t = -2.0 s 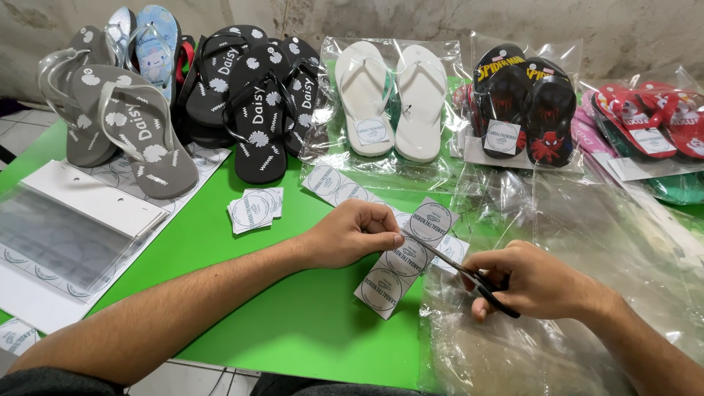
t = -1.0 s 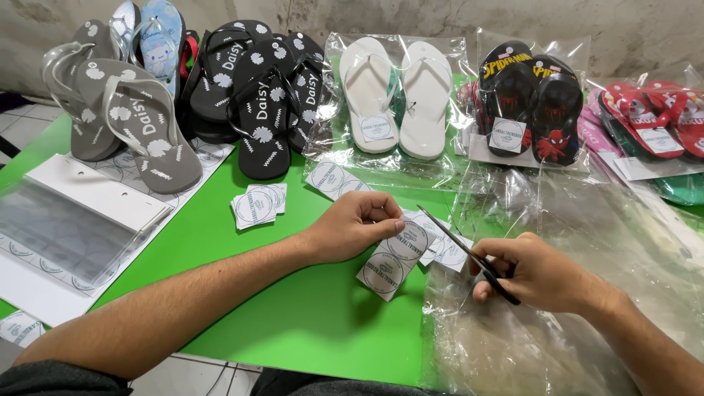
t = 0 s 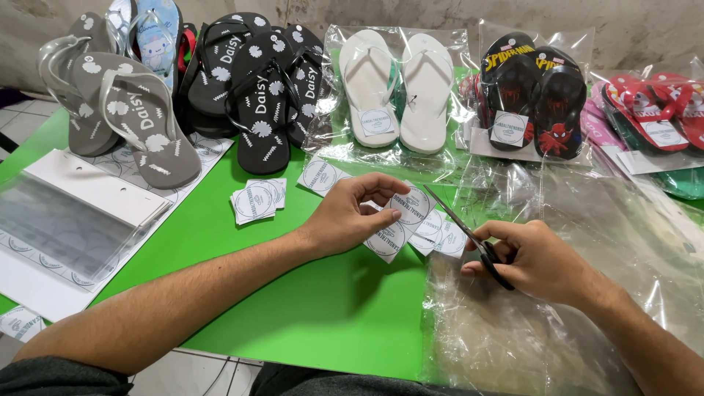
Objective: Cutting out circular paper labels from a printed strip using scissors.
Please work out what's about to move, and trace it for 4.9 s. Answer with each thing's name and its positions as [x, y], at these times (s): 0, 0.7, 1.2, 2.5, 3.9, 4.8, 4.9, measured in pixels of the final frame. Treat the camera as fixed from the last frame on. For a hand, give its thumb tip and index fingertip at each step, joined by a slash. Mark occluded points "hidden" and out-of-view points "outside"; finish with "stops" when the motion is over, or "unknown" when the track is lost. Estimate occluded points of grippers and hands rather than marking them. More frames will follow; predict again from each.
black-handled scissors: [475, 242] [479, 239] [480, 243] [476, 261] stops
printed paper label strip: [399, 222] [397, 202] [402, 178] [405, 207] stops
left hand: [401, 211]/[408, 193] [394, 193]/[371, 183] [393, 196]/[373, 176] [408, 224]/[414, 214] stops
right hand: [466, 274]/[471, 255] [468, 271]/[473, 256] [468, 276]/[475, 263] [470, 304]/[466, 280] stops

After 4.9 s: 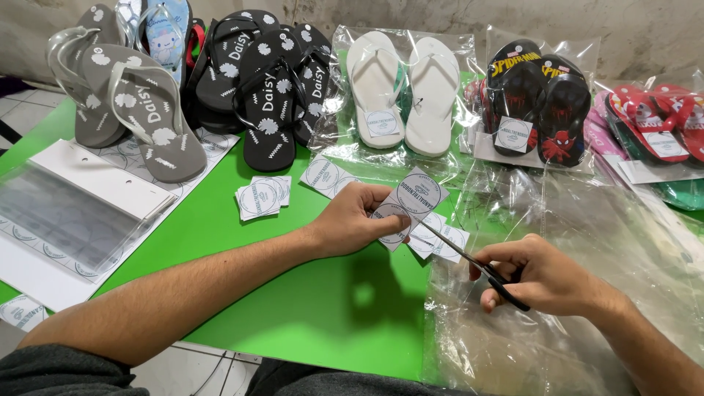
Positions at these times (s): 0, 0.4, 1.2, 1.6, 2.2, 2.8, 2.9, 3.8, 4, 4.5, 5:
left hand: [410, 222]/[419, 216] [410, 222]/[419, 217] [410, 221]/[417, 219] [407, 216]/[415, 209] [407, 216]/[414, 213] [410, 219]/[415, 217] [411, 219]/[416, 216] [410, 217]/[410, 219] [410, 217]/[409, 219] [411, 218]/[398, 226] [412, 220]/[402, 227]
right hand: [474, 305]/[468, 285] [475, 300]/[467, 283] [474, 299]/[466, 282] [484, 286]/[466, 276] [474, 304]/[472, 284] [475, 303]/[471, 284] [476, 304]/[471, 285] [475, 297]/[469, 280] [474, 298]/[467, 281] stops

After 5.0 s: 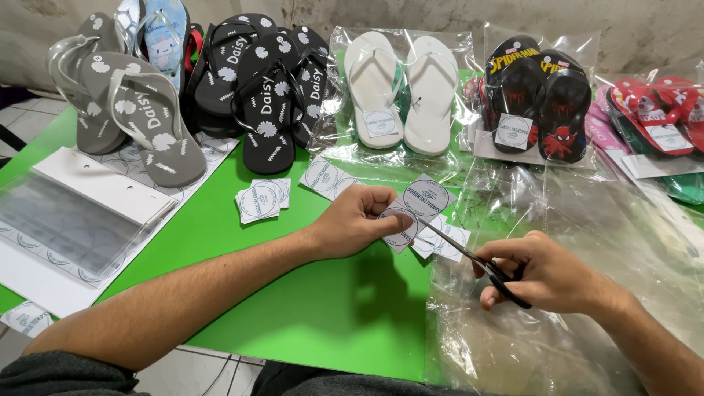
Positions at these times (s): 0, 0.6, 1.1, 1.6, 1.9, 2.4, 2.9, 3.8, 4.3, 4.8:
left hand: [411, 220]/[401, 228] [412, 221]/[405, 227] [413, 221]/[395, 231] [413, 221]/[401, 232] [412, 221]/[397, 232] [414, 223]/[396, 233] [415, 223]/[396, 233] [412, 221]/[404, 231] [411, 219]/[385, 226] [413, 222]/[388, 229]
right hand: [476, 302]/[473, 284] [477, 301]/[471, 281] [478, 303]/[473, 281] [477, 302]/[473, 282] [478, 304]/[471, 282] [476, 303]/[470, 282] [479, 296]/[470, 280] [481, 286]/[473, 278] [478, 303]/[475, 282] [477, 303]/[474, 284]

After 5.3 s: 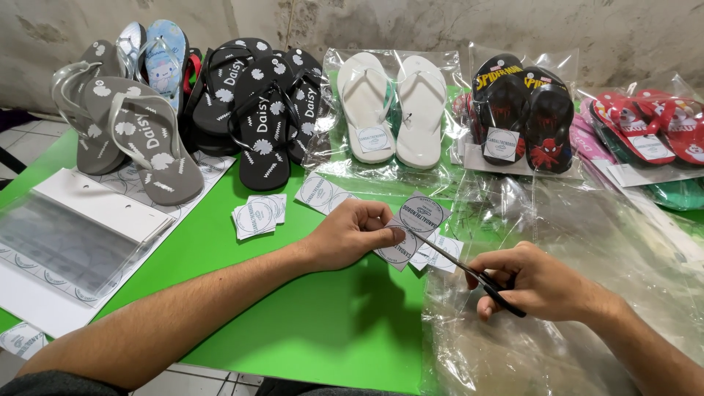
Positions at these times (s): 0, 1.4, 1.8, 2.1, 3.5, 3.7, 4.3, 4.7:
left hand: [405, 233]/[378, 240] [406, 238]/[380, 243] [405, 237]/[379, 242] [405, 238]/[378, 242] [404, 234]/[391, 243] stops
right hand: [469, 310]/[472, 297] [469, 314]/[470, 295] [469, 313]/[470, 296] [486, 295]/[467, 295] [469, 315]/[469, 296] [468, 317]/[469, 298] [470, 310]/[472, 299] [473, 301]/[469, 297]

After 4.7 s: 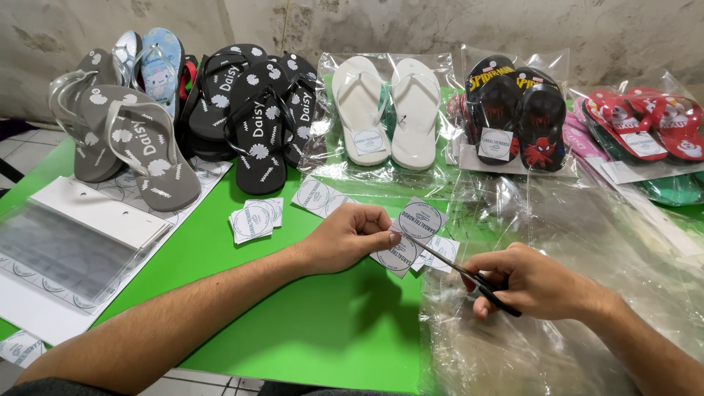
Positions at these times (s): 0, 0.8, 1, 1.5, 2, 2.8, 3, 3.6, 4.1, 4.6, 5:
right hand: [469, 300]/[465, 296] [466, 313]/[473, 298] [467, 313]/[470, 297] [465, 312]/[472, 298] [467, 309]/[473, 298] [466, 316]/[467, 299] [466, 316]/[469, 300] [471, 302]/[471, 298] stops

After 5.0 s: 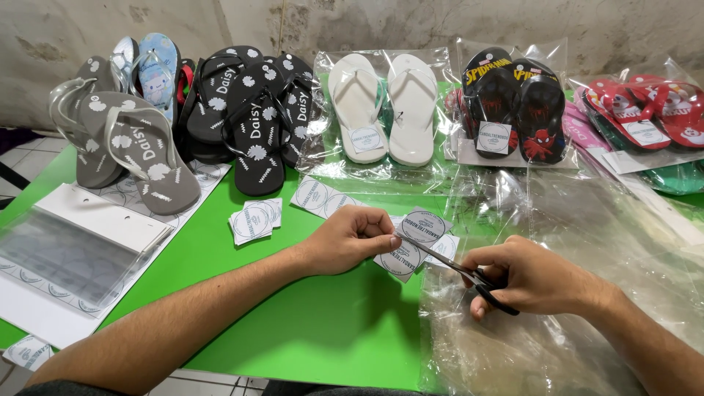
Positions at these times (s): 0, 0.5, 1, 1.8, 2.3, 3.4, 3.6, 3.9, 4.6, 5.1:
right hand: [474, 296]/[469, 295] [488, 287]/[463, 291] [484, 288]/[463, 290] [478, 293]/[467, 294] [466, 304]/[472, 293] [477, 289]/[468, 292] [475, 292]/[466, 293] [481, 292]/[471, 297] [483, 293]/[466, 294] [474, 295]/[467, 290]

